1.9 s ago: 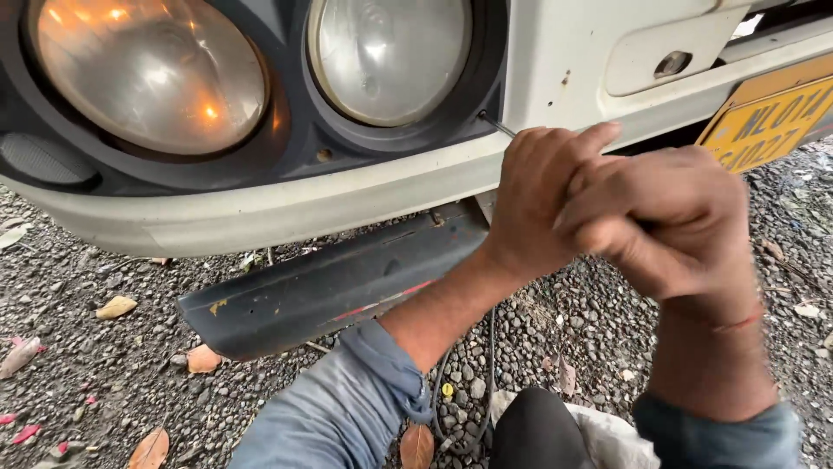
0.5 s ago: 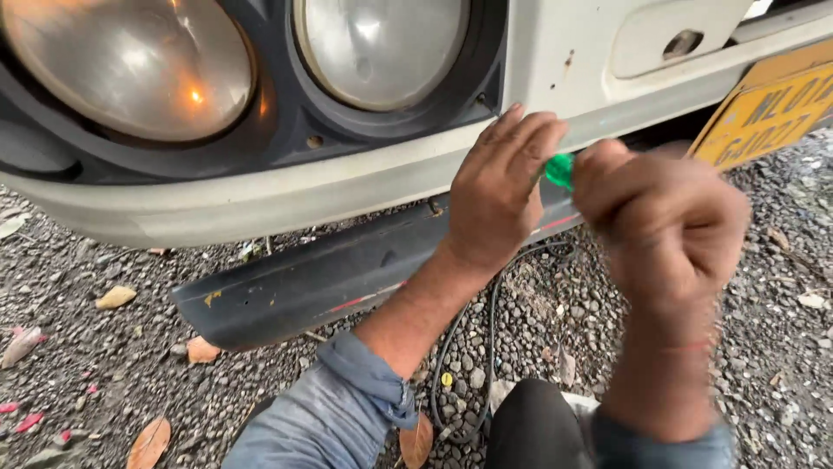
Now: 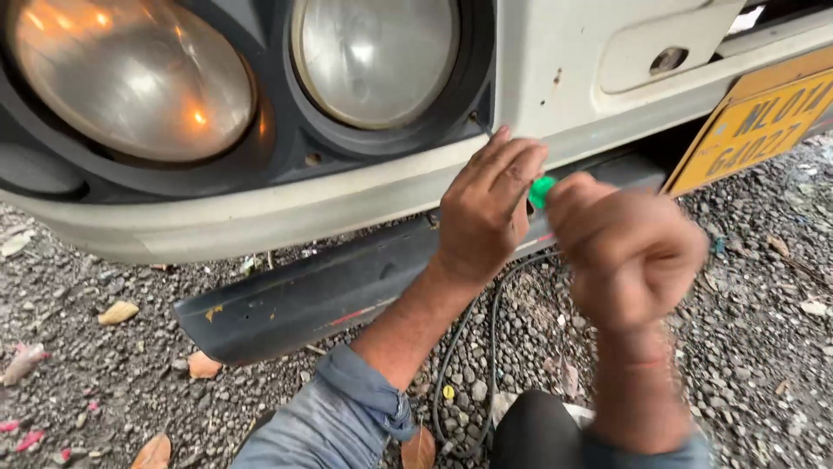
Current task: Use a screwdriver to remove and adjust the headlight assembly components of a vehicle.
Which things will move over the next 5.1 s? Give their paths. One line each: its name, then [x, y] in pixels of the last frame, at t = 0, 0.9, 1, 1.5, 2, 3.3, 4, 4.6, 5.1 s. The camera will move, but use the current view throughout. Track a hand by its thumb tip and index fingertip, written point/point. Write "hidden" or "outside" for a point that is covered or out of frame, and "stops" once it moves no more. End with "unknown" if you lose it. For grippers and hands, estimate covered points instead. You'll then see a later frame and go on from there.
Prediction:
green-handled screwdriver: [539, 189] [543, 189] [545, 193] [553, 195] [546, 218] [568, 202] [571, 195] [570, 198] [570, 205]
left hand: [532, 169]/[544, 140] [537, 167]/[538, 143] [532, 166]/[537, 148] [538, 174]/[537, 151] [522, 177]/[528, 160] [519, 144]/[530, 152] [522, 136]/[526, 153] [524, 138]/[529, 155] [520, 148]/[533, 142]
right hand: [714, 209]/[644, 207] [511, 262]/[526, 260] [605, 213]/[617, 207] [612, 221]/[554, 226] [555, 268]/[558, 246] [597, 256]/[580, 207] [610, 248]/[623, 211] [592, 249]/[589, 242] [600, 253]/[616, 235]

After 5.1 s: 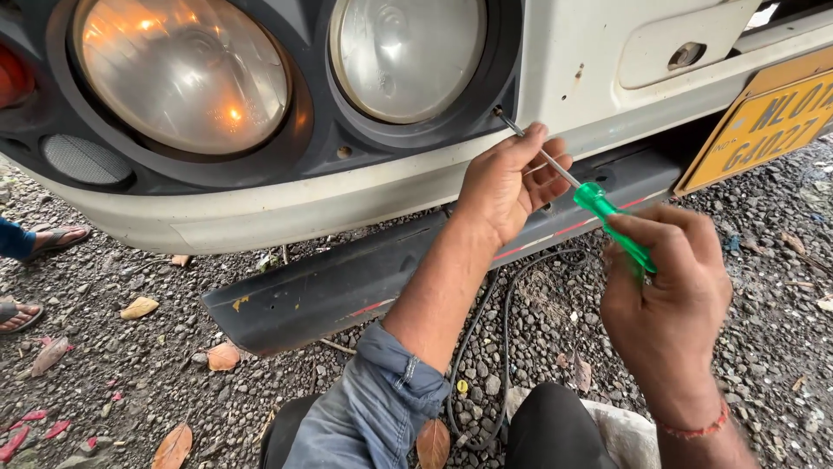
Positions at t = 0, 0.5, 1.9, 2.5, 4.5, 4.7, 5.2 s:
green-handled screwdriver: [583, 191] [576, 203] [598, 181] [675, 275] [453, 253] [449, 246] [444, 251]
left hand: [532, 137]/[546, 131] [522, 141]/[543, 139] [491, 111]/[491, 118] [529, 161]/[527, 143] [214, 422]/[130, 362] [194, 232]/[117, 178] unknown
right hand: [613, 237]/[630, 219] [596, 246]/[614, 225] [626, 228]/[624, 232] [714, 339]/[727, 349] [321, 267]/[356, 241] [312, 263]/[352, 241] [273, 266]/[311, 239]

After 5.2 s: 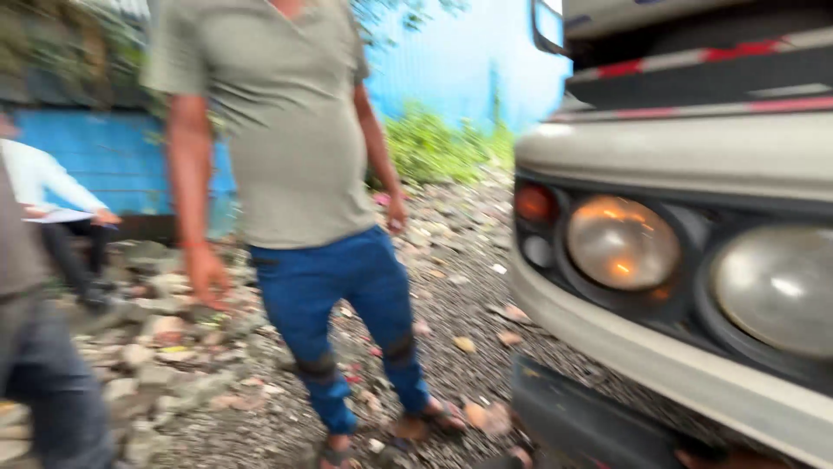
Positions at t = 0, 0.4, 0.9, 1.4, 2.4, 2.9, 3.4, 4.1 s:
green-handled screwdriver: outside outside outside outside outside outside outside [758, 417]
right hand: [636, 426]/[680, 436] [640, 422]/[675, 418] [661, 451]/outside [681, 464]/[718, 448] [713, 467]/[753, 466] outside outside [758, 468]/outside

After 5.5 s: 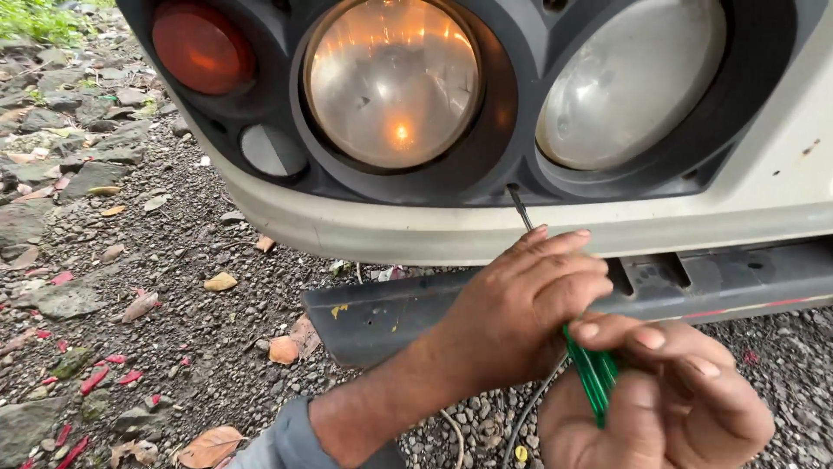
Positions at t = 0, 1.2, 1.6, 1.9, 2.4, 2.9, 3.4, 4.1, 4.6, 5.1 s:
green-handled screwdriver: [570, 323] [576, 313] [583, 314] [570, 317] [570, 298] [564, 305] [580, 310] [560, 313] [549, 312] [553, 322]
left hand: [584, 314]/[597, 281] [579, 289]/[589, 263] [575, 278]/[592, 246] [566, 278]/[581, 251] [571, 267]/[586, 232] [565, 266]/[577, 231] [572, 259]/[579, 228] [552, 265]/[564, 225] [547, 254]/[548, 219] [541, 250]/[541, 219]
right hand: [645, 374]/[690, 381] [651, 407]/[662, 396] [599, 431]/[610, 407] [536, 463]/[532, 442] [559, 447]/[567, 433] [549, 462]/[554, 453] [663, 466]/[642, 421] [548, 465]/[537, 461] outside/[552, 445] [611, 426]/[603, 422]

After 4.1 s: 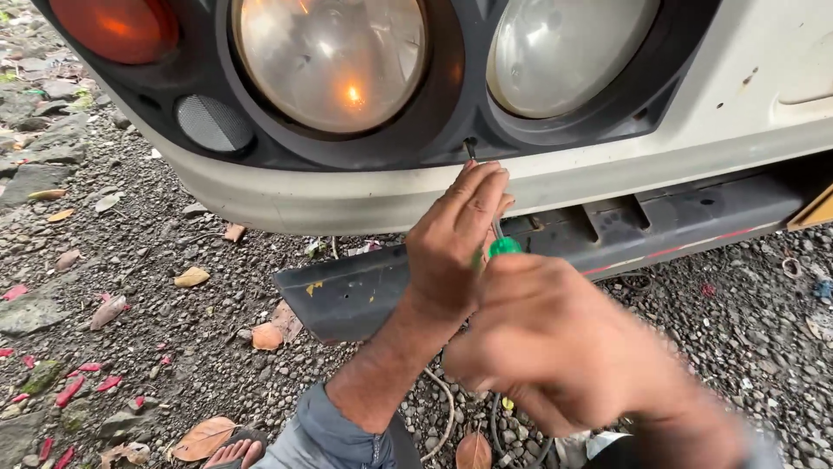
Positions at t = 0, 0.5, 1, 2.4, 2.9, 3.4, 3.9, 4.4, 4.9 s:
green-handled screwdriver: [502, 245] [491, 242] [496, 252] [513, 229] [493, 239] [500, 220] [485, 236] [515, 251] [510, 241]
left hand: [497, 210]/[501, 169] [493, 201]/[487, 165] [486, 198]/[481, 167] [528, 251]/[511, 208] [528, 256]/[488, 234] [532, 265]/[519, 204] [514, 263]/[488, 224] [529, 271]/[523, 219] [533, 279]/[536, 223]
right hand: [498, 370]/[486, 365] [475, 377]/[494, 343] [539, 317]/[536, 320] [495, 389]/[524, 355] [443, 389]/[458, 344] [464, 362]/[466, 323] [422, 388]/[446, 354] [495, 325]/[513, 314] [510, 345]/[512, 319]

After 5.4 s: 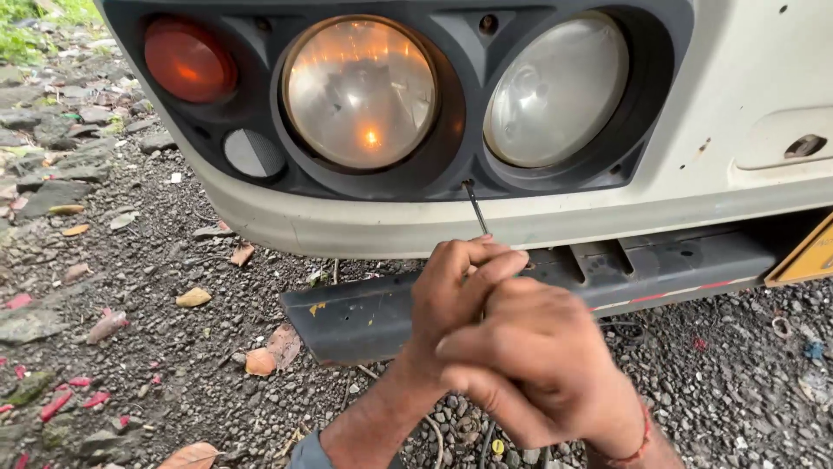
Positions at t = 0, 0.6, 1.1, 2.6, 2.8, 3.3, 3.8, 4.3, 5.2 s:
green-handled screwdriver: [498, 264] [510, 267] [512, 269] [496, 279] [507, 290] [505, 289] [511, 285] [507, 280] [526, 282]
left hand: [529, 288]/[519, 255] [526, 301]/[534, 250] [528, 298]/[534, 253] [524, 304]/[522, 262] [518, 299]/[514, 267] [511, 295]/[519, 262] [513, 296]/[524, 261] [522, 296]/[521, 257] [542, 312]/[543, 273]
right hand: [455, 379]/[459, 350] [486, 358]/[493, 339] [473, 390]/[482, 363] [479, 372]/[478, 353] [514, 344]/[513, 332] [508, 357]/[505, 343] [499, 359]/[507, 351] [471, 368]/[477, 346] [486, 386]/[491, 364]

